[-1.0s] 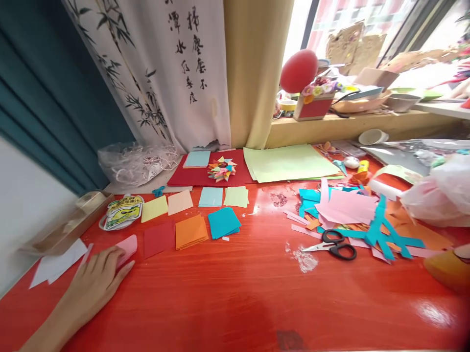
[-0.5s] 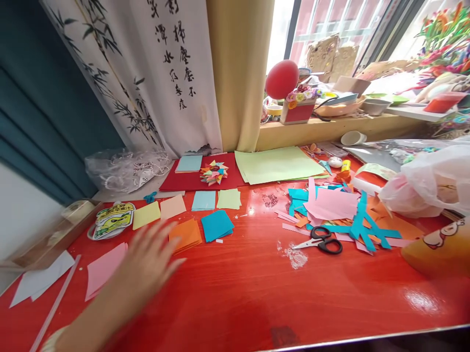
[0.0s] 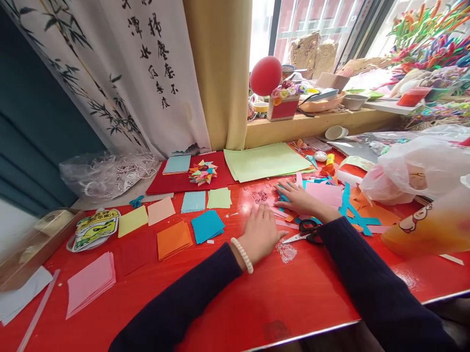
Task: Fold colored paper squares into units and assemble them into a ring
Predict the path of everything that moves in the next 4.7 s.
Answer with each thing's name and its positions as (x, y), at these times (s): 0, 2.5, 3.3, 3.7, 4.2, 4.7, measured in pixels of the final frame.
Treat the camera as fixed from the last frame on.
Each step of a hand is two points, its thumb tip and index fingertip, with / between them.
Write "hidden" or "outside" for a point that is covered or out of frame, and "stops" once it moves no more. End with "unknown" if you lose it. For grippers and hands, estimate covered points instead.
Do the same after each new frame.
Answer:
left hand: (291, 233)/(277, 211) (200, 207)/(200, 200) (252, 208)/(251, 210) (225, 210)/(227, 200) (225, 204)/(220, 191) (209, 243)/(202, 220)
right hand: (277, 201)/(274, 186) (291, 182)/(297, 189) (250, 207)/(238, 210) unknown

